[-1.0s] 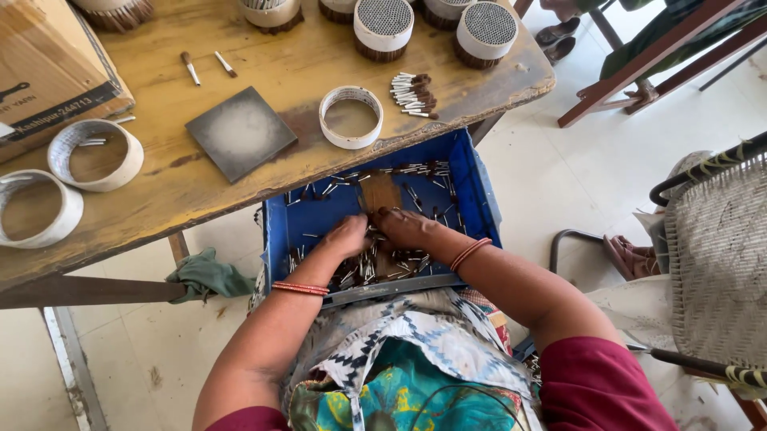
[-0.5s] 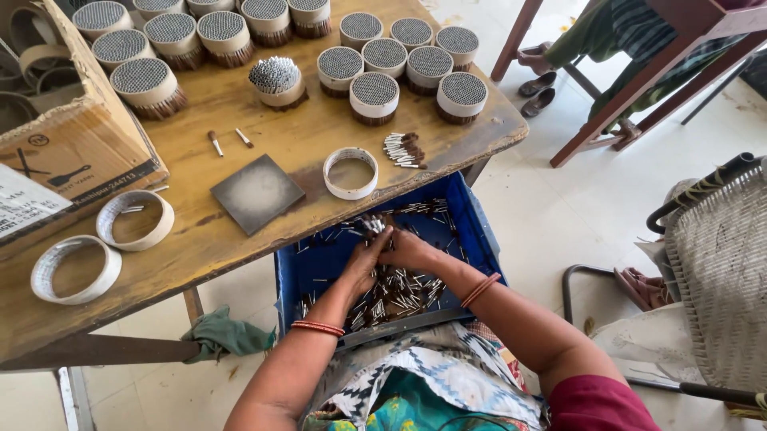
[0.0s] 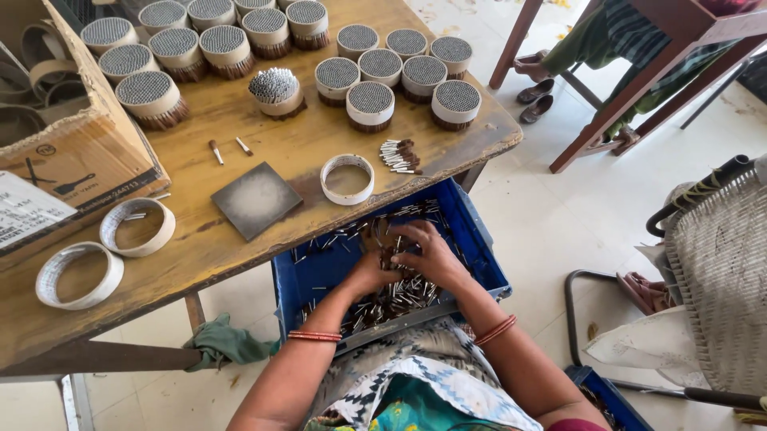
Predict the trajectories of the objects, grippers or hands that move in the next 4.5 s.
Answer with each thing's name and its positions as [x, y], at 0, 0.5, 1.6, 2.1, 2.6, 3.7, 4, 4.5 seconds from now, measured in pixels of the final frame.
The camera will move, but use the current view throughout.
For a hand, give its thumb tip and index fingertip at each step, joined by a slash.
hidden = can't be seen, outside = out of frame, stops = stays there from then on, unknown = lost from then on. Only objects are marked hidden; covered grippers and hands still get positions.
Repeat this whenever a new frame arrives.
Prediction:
bunch of small brown-bristled brush heads: [385, 249] [368, 236] [368, 237] [368, 237] [362, 239] [365, 230] stops
left hand: [401, 276]/[403, 252] [381, 242]/[383, 242] [376, 228]/[386, 234] [384, 259]/[380, 240] [362, 219]/[367, 218] [380, 241]/[377, 230] [369, 230]/[374, 226] [388, 240]/[385, 231]
right hand: [393, 256]/[399, 213] [383, 251]/[379, 242] [399, 229]/[396, 221] [372, 261]/[371, 219] [392, 251]/[368, 236] [387, 242]/[377, 233] [366, 260]/[360, 234] [394, 235]/[389, 226]

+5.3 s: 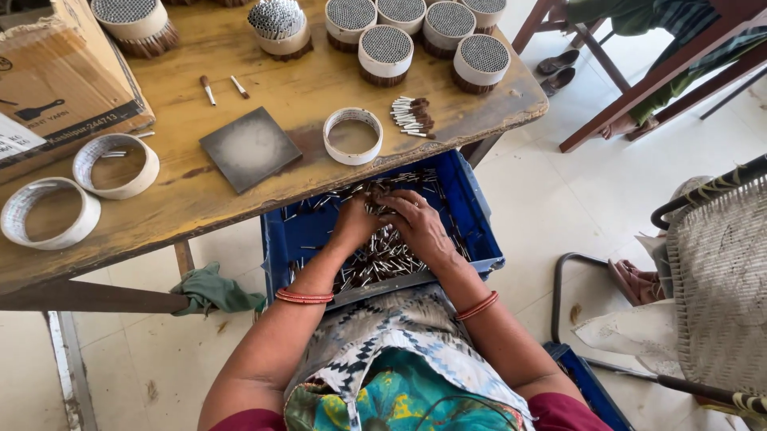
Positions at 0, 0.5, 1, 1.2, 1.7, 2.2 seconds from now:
left hand: [388, 216]/[380, 197] [382, 193]/[384, 187] [386, 213]/[379, 201] [395, 213]/[390, 202] [398, 224]/[392, 201] [390, 216]/[383, 200]
right hand: [385, 220]/[382, 205] [377, 228]/[376, 206] [385, 224]/[374, 214] [395, 213]/[387, 202] [372, 245]/[365, 195] [385, 224]/[381, 212]

